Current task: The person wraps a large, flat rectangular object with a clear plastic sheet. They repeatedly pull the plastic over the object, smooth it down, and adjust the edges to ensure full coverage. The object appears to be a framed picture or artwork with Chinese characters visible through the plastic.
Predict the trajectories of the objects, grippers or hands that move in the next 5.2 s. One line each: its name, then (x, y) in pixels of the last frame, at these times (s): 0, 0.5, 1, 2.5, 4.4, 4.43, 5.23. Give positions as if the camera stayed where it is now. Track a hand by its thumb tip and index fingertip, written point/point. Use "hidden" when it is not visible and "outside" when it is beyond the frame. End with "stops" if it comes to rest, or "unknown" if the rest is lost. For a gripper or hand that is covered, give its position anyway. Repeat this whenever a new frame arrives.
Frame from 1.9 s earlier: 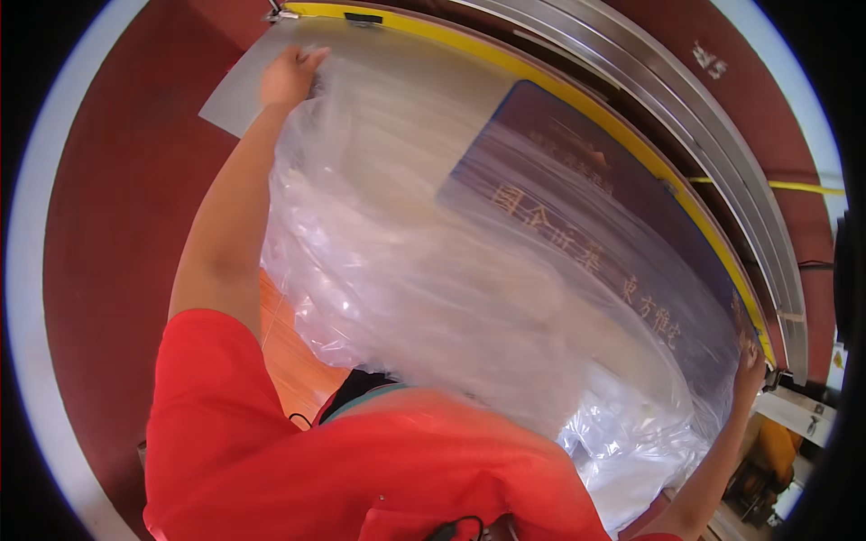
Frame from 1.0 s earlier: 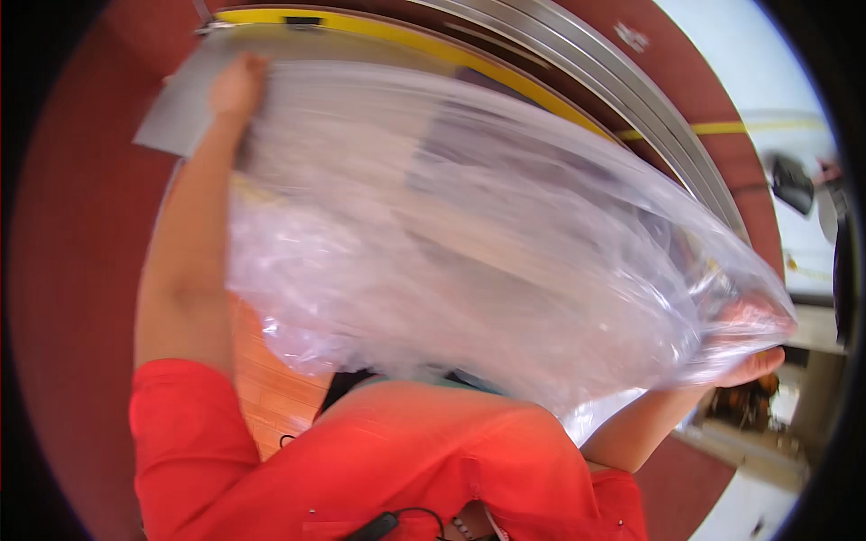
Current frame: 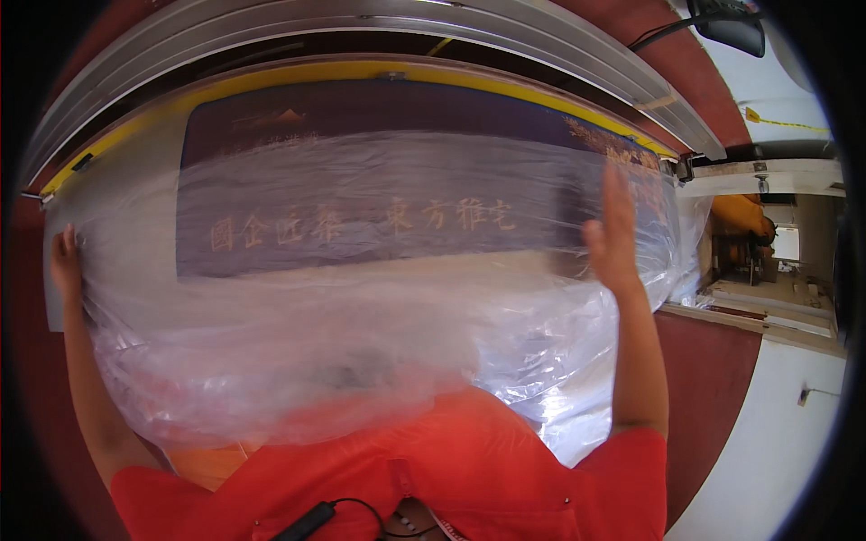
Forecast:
clear plastic sheet: (379, 284) (358, 290) (353, 235) (366, 269) (331, 227) (327, 227) (295, 233)
right hand: (588, 218)/(611, 175) (544, 148)/(549, 147) (594, 98)/(598, 109) (479, 121)/(481, 131) (576, 96)/(569, 112) (580, 97)/(571, 111) (593, 90)/(582, 100)

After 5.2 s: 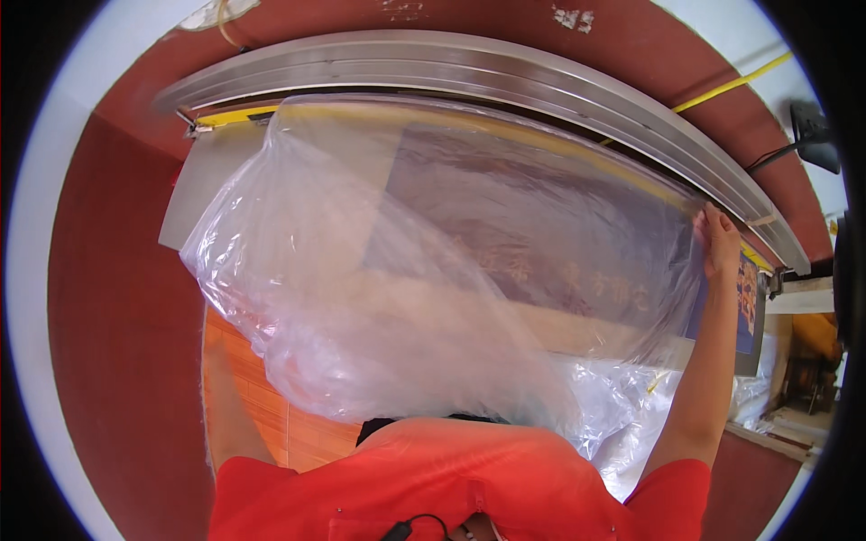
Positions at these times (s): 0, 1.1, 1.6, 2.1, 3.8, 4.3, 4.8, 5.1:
clear plastic sheet: (426, 264) (239, 322) (295, 384) stops
clear plastic sheet: hidden hidden (650, 440) (655, 433) (579, 319) (536, 305) (460, 276) (465, 271)
left hand: (201, 312)/(207, 314) (195, 381)/(204, 380) (139, 317)/(143, 323) (530, 288)/(554, 238) (350, 215)/(361, 209) (188, 192)/(185, 188) (256, 190)/(243, 162) (271, 192)/(254, 163)
right hand: (717, 201)/(707, 208) (594, 384)/(588, 387) (619, 428)/(635, 427) (648, 397)/(660, 386) (720, 309)/(735, 295) (723, 293)/(740, 284) (739, 319)/(747, 306) (748, 299)/(755, 288)

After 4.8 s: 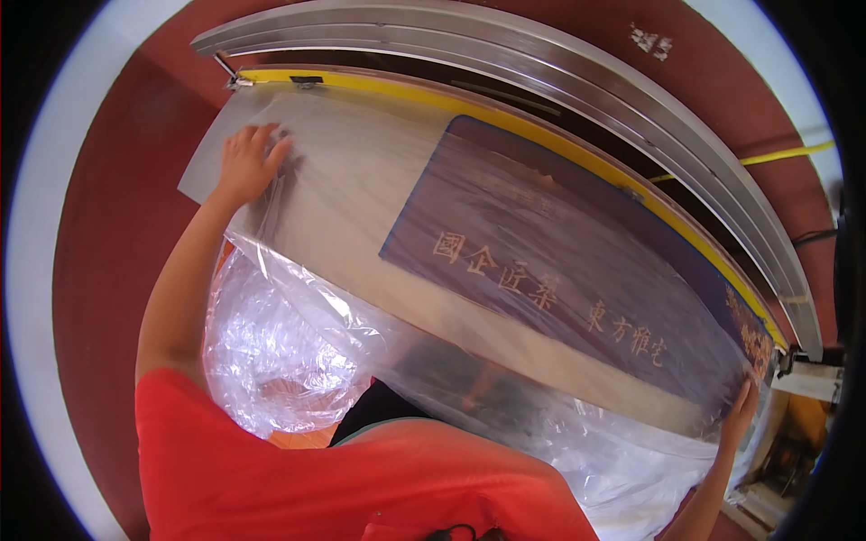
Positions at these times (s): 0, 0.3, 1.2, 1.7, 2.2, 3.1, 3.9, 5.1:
clear plastic sheet: (474, 284) (480, 280) (579, 417) stops
clear plastic sheet: hidden hidden outside outside (573, 526) outside (405, 306) (443, 283)
left hand: (285, 155)/(277, 125) (299, 160)/(288, 128) (445, 265)/(480, 230) (423, 190)/(450, 160) (481, 224)/(502, 184) (513, 538)/(532, 518) (211, 186)/(208, 190) (311, 98)/(309, 116)
right hand: (742, 390)/(754, 378) (756, 371)/(764, 361) outside outside outside unknown

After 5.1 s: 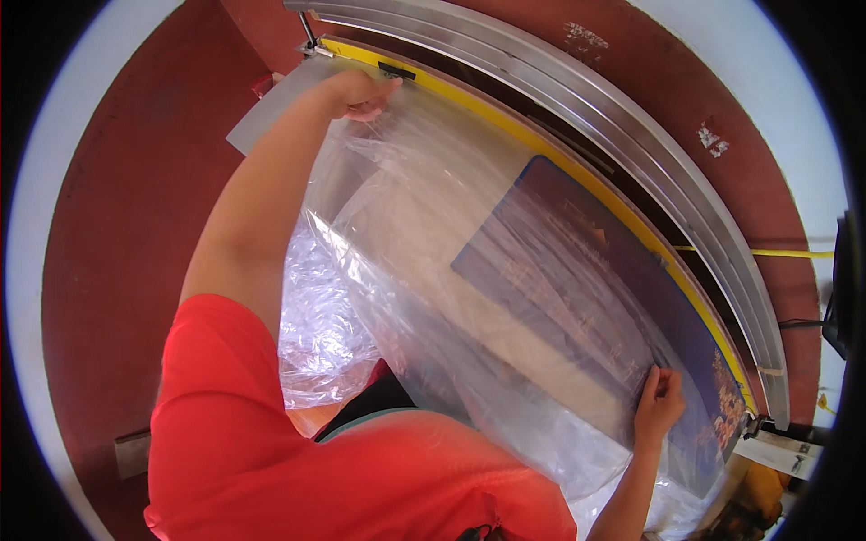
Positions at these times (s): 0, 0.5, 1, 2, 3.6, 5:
clear plastic sheet: (487, 298) (568, 390) (542, 401) (574, 343) (587, 358) (578, 370)
left hand: (391, 89)/(382, 105) (300, 93)/(296, 89) (284, 93)/(279, 90) (304, 55)/(299, 59) (576, 176)/(564, 171) (291, 83)/(288, 76)
right hand: (656, 369)/(659, 377) (700, 534)/(702, 528) (672, 454)/(698, 439) (733, 389)/(725, 393) (723, 365)/(709, 368) (721, 424)/(734, 426)

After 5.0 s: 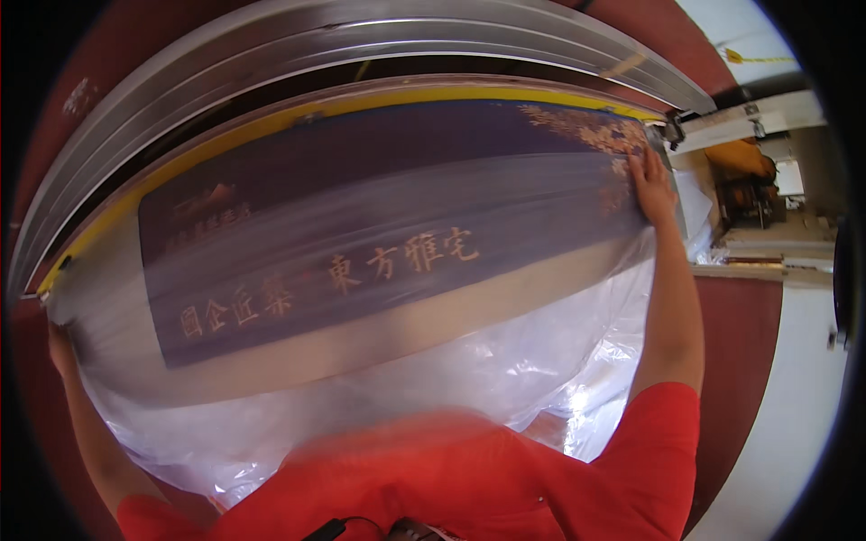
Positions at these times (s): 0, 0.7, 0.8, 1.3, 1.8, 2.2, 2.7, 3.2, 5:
clear plastic sheet: (379, 298) (254, 359) (253, 354) (196, 418) (398, 264) (360, 311) (375, 313) (360, 308) (389, 291)
left hand: (59, 323)/(55, 319) (63, 324)/(61, 328) (62, 320)/(61, 324) (62, 314)/(62, 314) (61, 319)/(60, 322) (60, 327)/(58, 330) (55, 360)/(55, 356) (39, 362)/(43, 358) (304, 114)/(291, 124)
right hand: (632, 164)/(651, 152) (263, 390)/(233, 361) (219, 518)/(177, 476) (334, 516)/(330, 493) (767, 272)/(794, 241) (645, 226)/(658, 208) (578, 192)/(584, 173) (624, 145)/(617, 146) (513, 128)/(513, 140)

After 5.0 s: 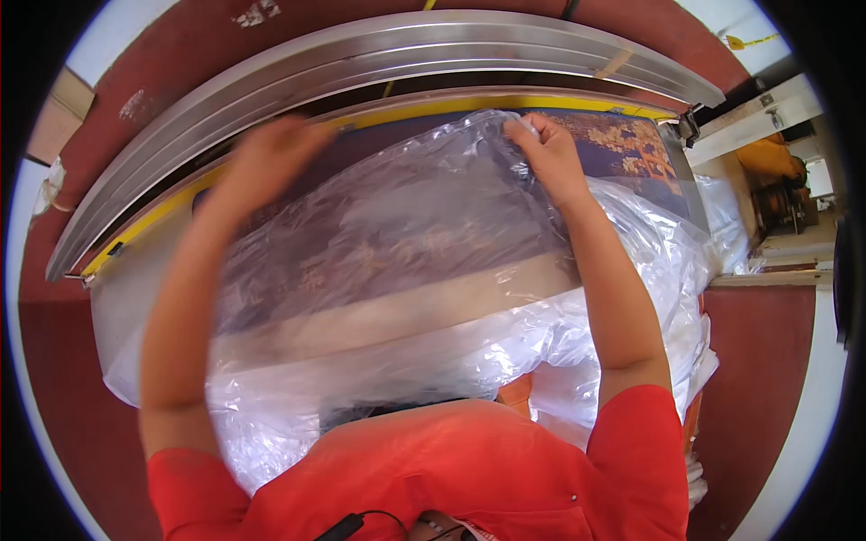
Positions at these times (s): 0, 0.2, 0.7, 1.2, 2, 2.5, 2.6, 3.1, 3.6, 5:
clear plastic sheet: (406, 284) (447, 300) (391, 355) (404, 276) (290, 349) (270, 359) (291, 352) (388, 302) (351, 318) (352, 262)
left hand: (325, 131)/(315, 140) (460, 127)/(451, 148) (80, 392)/(81, 391) (100, 281)/(99, 286) (110, 313)/(107, 319) (109, 313)/(108, 318) (105, 313)/(104, 317) (106, 312)/(106, 317) (105, 336)/(106, 342) (95, 257)/(97, 273)
right hand: (510, 128)/(513, 140) (484, 136)/(492, 145) (526, 256)/(538, 237) (704, 169)/(704, 143) (217, 383)/(225, 349) (257, 392)/(258, 412) (559, 287)/(473, 298) (626, 259)/(629, 263) (487, 259)/(523, 193) (568, 83)/(579, 98)

